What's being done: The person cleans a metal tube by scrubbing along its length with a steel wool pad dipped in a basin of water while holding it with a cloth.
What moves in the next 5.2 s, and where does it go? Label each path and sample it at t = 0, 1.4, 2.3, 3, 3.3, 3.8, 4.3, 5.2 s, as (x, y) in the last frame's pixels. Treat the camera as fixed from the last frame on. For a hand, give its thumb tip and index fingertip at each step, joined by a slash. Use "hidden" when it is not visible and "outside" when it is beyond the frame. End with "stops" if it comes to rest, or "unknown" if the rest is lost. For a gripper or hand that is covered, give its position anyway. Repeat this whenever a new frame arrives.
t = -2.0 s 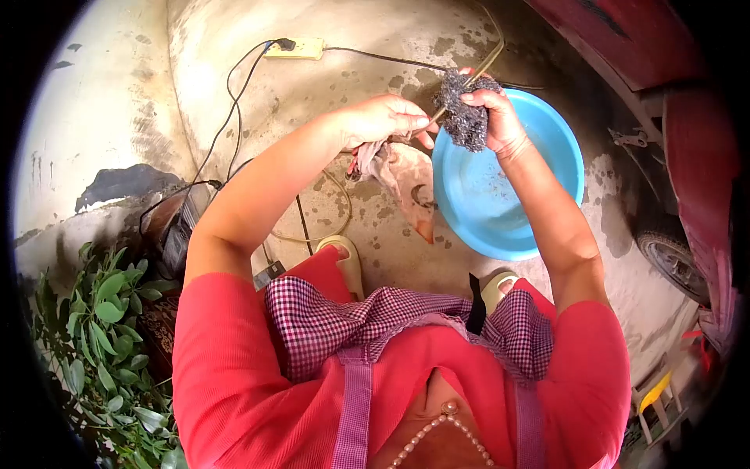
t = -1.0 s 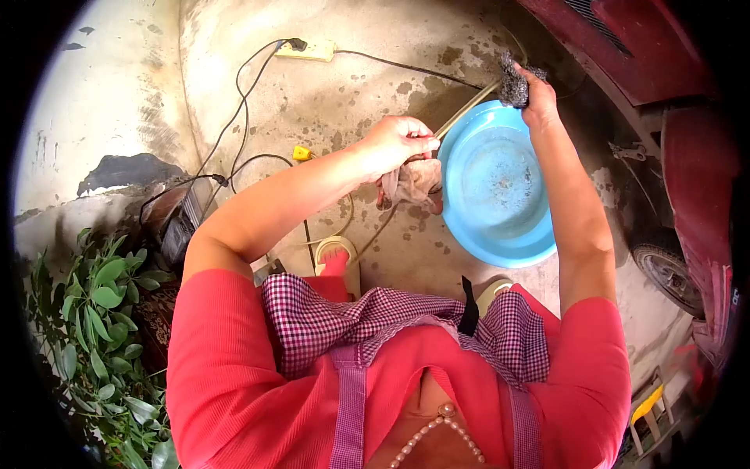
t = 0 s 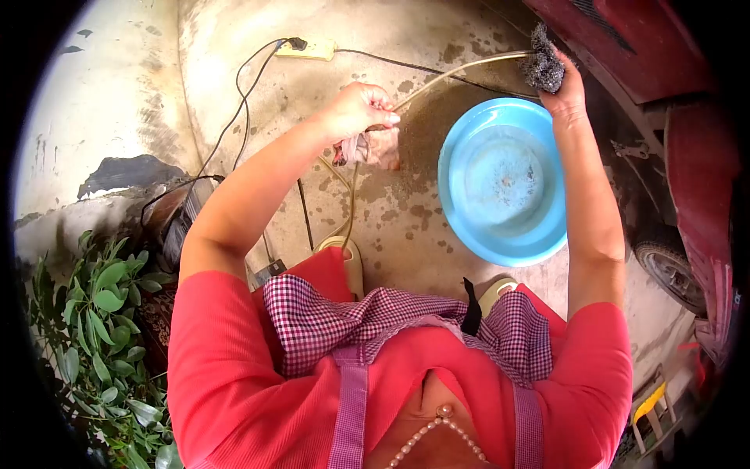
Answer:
steel wool pad: (543, 64) (525, 72) (466, 69) (535, 71) (507, 67) (448, 94) (536, 69) (520, 71)
pinkish stained cloth: (369, 149) (383, 137) (386, 149) (360, 152) (428, 133) (414, 135) (387, 157) (164, 232)
long yellowish cord with plug: (443, 76) (448, 68) (428, 81) (458, 95) (467, 71) (484, 68) (466, 80) (318, 92)
left hand: (397, 116)/(393, 117) (402, 99)/(399, 93) (415, 98)/(413, 110) (405, 124)/(410, 117) (444, 88)/(449, 95) (436, 86)/(441, 91) (426, 100)/(417, 118) (153, 188)/(153, 196)
right hand: (552, 49)/(544, 43) (539, 57)/(524, 48) (457, 41)/(461, 39) (535, 54)/(540, 57) (510, 47)/(514, 46) (449, 73)/(459, 68) (533, 42)/(541, 49) (513, 47)/(527, 55)

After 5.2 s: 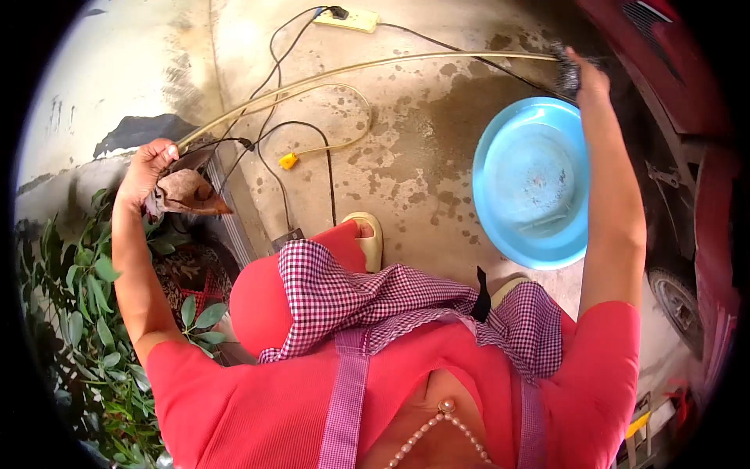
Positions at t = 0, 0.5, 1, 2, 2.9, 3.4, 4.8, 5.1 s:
steel wool pad: (568, 74) (464, 93) (466, 90) (472, 81) (519, 68) (500, 77) (525, 58) (532, 97)
pinkish stained cloth: (183, 195) (377, 152) (389, 162) (362, 172) (246, 152) (342, 161) (432, 137) (414, 134)
long yellowish cord with plug: (363, 64) (422, 110) (440, 104) (428, 106) (381, 71) (426, 96) (466, 62) (449, 58)
left hand: (174, 149)/(174, 158) (391, 111)/(401, 93) (427, 122)/(418, 132) (403, 133)/(393, 143) (254, 120)/(254, 99) (380, 121)/(370, 127) (462, 108)/(455, 94) (430, 91)/(428, 83)
right hand: (564, 49)/(577, 59) (459, 69)/(468, 65) (462, 67)/(470, 61) (468, 54)/(469, 55) (525, 48)/(523, 51) (505, 53)/(506, 57) (540, 40)/(522, 27) (528, 80)/(528, 68)

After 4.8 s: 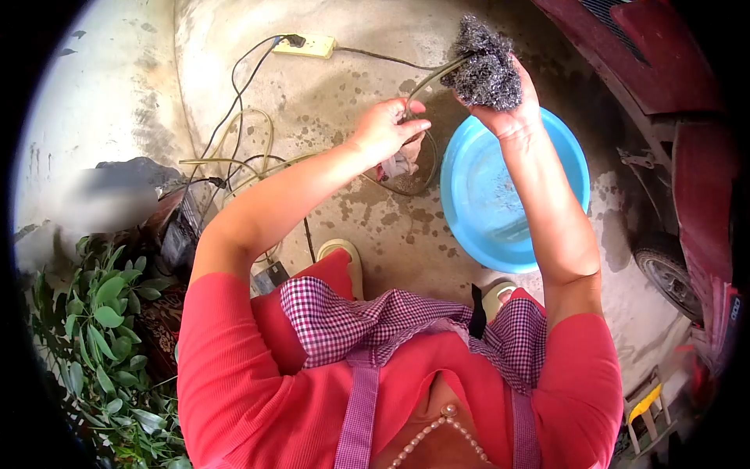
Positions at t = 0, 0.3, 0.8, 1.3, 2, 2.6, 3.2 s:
steel wool pad: (484, 70) (495, 108) (501, 153) (504, 141) (489, 114) (487, 80) (410, 131)
pinkish stained cloth: (400, 159) (382, 159) (362, 172) (418, 167) (417, 170) (256, 195) (356, 178)
long yellowish cord with plug: (427, 81) (409, 79) (422, 81) (476, 106) (467, 119) (370, 118) (389, 141)
left hand: (426, 127)/(418, 114) (393, 115)/(391, 106) (398, 126)/(407, 130) (461, 127)/(466, 137) (459, 132)/(456, 140) (274, 165)/(276, 163) (390, 142)/(381, 150)
right hand: (498, 50)/(479, 39) (489, 91)/(489, 79) (497, 167)/(498, 136) (511, 121)/(494, 102) (484, 88)/(493, 82) (487, 59)/(489, 62) (407, 105)/(419, 96)

